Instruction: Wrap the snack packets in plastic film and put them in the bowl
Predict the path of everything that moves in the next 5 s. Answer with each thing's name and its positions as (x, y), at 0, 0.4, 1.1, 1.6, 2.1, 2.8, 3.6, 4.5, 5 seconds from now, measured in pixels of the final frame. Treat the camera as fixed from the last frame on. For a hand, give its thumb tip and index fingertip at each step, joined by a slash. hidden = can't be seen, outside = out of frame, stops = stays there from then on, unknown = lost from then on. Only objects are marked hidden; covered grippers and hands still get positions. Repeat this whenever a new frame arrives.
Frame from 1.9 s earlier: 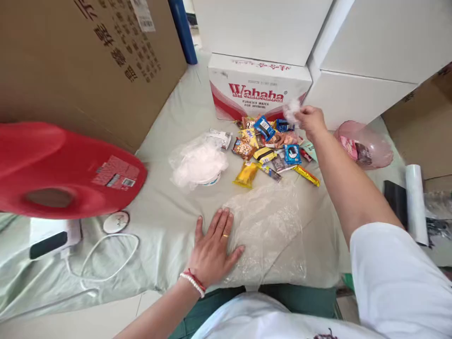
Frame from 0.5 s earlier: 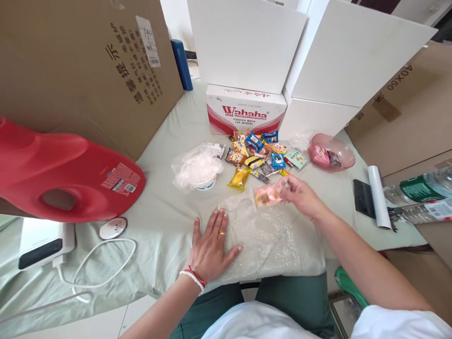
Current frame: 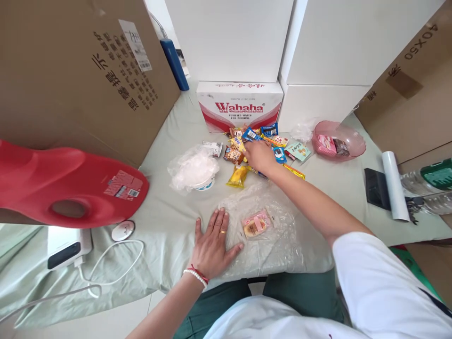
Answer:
clear plastic film sheet: (265, 235) (265, 235) (265, 235) (265, 235) (265, 235) (265, 235) (265, 235) (265, 235) (253, 228)
pink snack packet: (256, 223) (256, 223) (256, 223) (256, 223) (256, 223) (256, 223) (256, 223) (244, 223) (245, 221)
brown snack packet: (237, 135) (237, 135) (231, 142) (273, 142) (281, 143) stops
long yellow snack stick: (295, 172) (295, 172) (295, 172) (295, 172) (284, 169) (297, 176) stops
left hand: (240, 244)/(229, 214) (239, 244)/(229, 214) (238, 243)/(229, 214) (238, 243)/(229, 214) (238, 243)/(229, 214) (239, 243)/(230, 213) (243, 245)/(230, 214) (237, 239)/(231, 214) (223, 232)/(224, 214)
right hand: (246, 153)/(246, 153) (243, 146)/(239, 140) (236, 147)/(235, 140) (275, 149)/(273, 131) (290, 170)/(278, 169) (292, 153)/(292, 152) (262, 231)/(252, 213) (255, 226)/(250, 213) (272, 269)/(268, 252)

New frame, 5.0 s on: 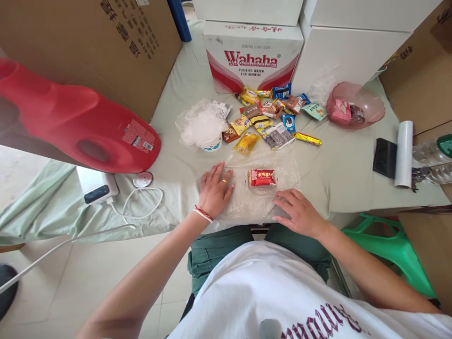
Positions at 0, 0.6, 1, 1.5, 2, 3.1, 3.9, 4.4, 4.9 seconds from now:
clear plastic film sheet: (260, 184) (257, 173) (252, 171) (261, 170) (258, 175) (270, 174) (250, 170) hidden hidden
pink snack packet: (251, 178) (251, 178) (251, 178) (262, 176) (261, 175) (261, 171) hidden hidden hidden
left hand: (232, 185)/(232, 171) (231, 201)/(238, 189) (217, 162)/(217, 172) (249, 189)/(260, 180) (224, 177)/(233, 176) (261, 192)/(269, 173) (218, 205)/(225, 204) (222, 204)/(229, 200) (221, 202)/(227, 198)
right hand: (275, 215)/(272, 203) (280, 176)/(273, 176) (280, 164)/(280, 161) (259, 154)/(258, 147) (263, 187)/(248, 182) (287, 174)/(286, 175) (254, 174)/(249, 171) unknown

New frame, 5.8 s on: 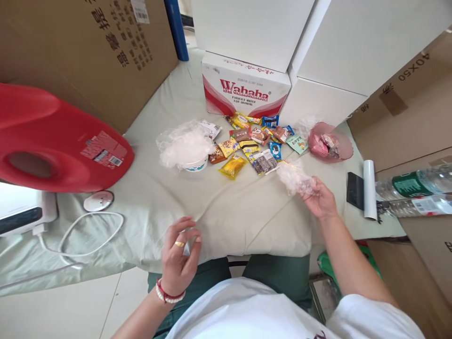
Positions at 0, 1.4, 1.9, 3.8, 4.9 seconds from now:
clear plastic film sheet: (295, 179) (266, 224) (255, 221) (242, 217) (244, 208)
left hand: (202, 237)/(204, 234) (250, 235)/(239, 224) (226, 203)/(218, 213) unknown
right hand: (310, 185)/(313, 187) (286, 206)/(287, 210) (295, 212)/(295, 210) (250, 201)/(256, 200) (263, 219)/(256, 211)

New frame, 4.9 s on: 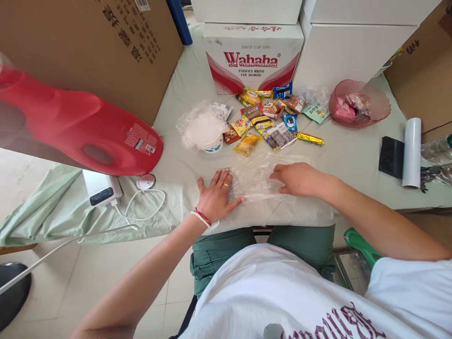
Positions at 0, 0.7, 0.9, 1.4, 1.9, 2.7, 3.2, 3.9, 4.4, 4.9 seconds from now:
clear plastic film sheet: (260, 181) (268, 186) (262, 188) stops
white and dark grey snack packet: (281, 136) (281, 136) (281, 136) (277, 136) (282, 137) (253, 186) stops
crumpled plastic film wad: (317, 96) (317, 96) (317, 96) (317, 96) (317, 96) (317, 96) (312, 84) (304, 68) (314, 91) (324, 116)
left hand: (242, 195)/(234, 176) (249, 188)/(248, 169) (237, 193)/(233, 171) (239, 194)/(233, 171) stops
right hand: (279, 189)/(271, 182) (267, 202)/(261, 188) (286, 198)/(278, 188) (282, 135)/(288, 133) (283, 134)/(282, 130) (281, 117)/(287, 103) (311, 98)/(315, 95) (308, 81)/(306, 81) unknown

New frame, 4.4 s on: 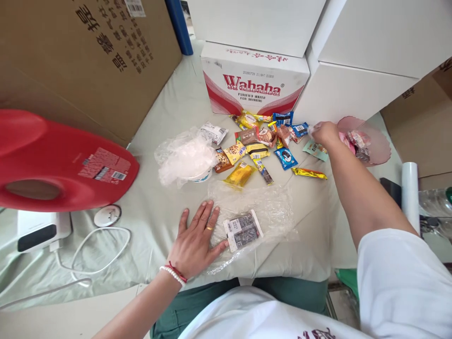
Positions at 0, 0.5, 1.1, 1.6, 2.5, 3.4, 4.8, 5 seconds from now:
red snack packet with gold lettering: hidden hidden hidden hidden (293, 135) (293, 135) (297, 133) (294, 145)
crumpled plastic film wad: (321, 134) (332, 162) (338, 178) (342, 135) (324, 129) stops
brown snack packet: (287, 134) (287, 134) (287, 134) (287, 134) (312, 138) (308, 167) stops

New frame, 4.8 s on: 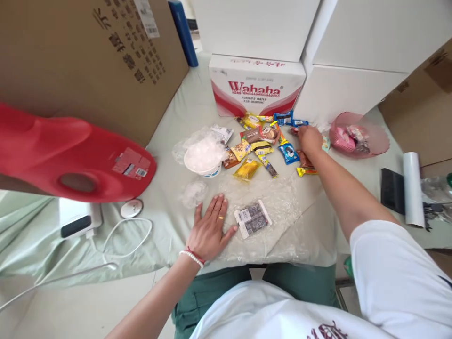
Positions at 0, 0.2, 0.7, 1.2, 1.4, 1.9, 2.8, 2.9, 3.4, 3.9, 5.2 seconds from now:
clear plastic film sheet: (267, 221) (267, 221) (267, 221) (267, 221) (267, 221) (267, 221) (253, 204) (253, 204) (249, 209) (269, 210) (253, 206)
white and dark grey snack packet: (253, 218) (253, 218) (253, 218) (261, 216) (254, 210) (247, 213) (247, 213) (247, 213) (247, 208) (264, 208) (251, 205)
red snack packet with gold lettering: (295, 131) (292, 140) (253, 219) (269, 219) (264, 213) (261, 216) (261, 216) (261, 216) (253, 209) (267, 211) (255, 206)
left hand: (233, 227)/(228, 200) (234, 227)/(227, 201) (235, 227)/(228, 202) (235, 227)/(228, 201) (235, 227)/(228, 201) (217, 222)/(227, 207) (222, 202)/(217, 195) (225, 200)/(217, 190) (230, 199)/(221, 194) (261, 218)/(264, 212) (192, 195)/(191, 190)
right hand: (297, 131)/(296, 132) (296, 140)/(291, 142) (251, 226)/(245, 207) (267, 227)/(263, 206) (259, 224)/(257, 202) (272, 271)/(266, 246) (279, 192)/(278, 187) (268, 190)/(267, 179) (255, 219)/(247, 213) (268, 230)/(258, 223) (254, 212)/(251, 203)

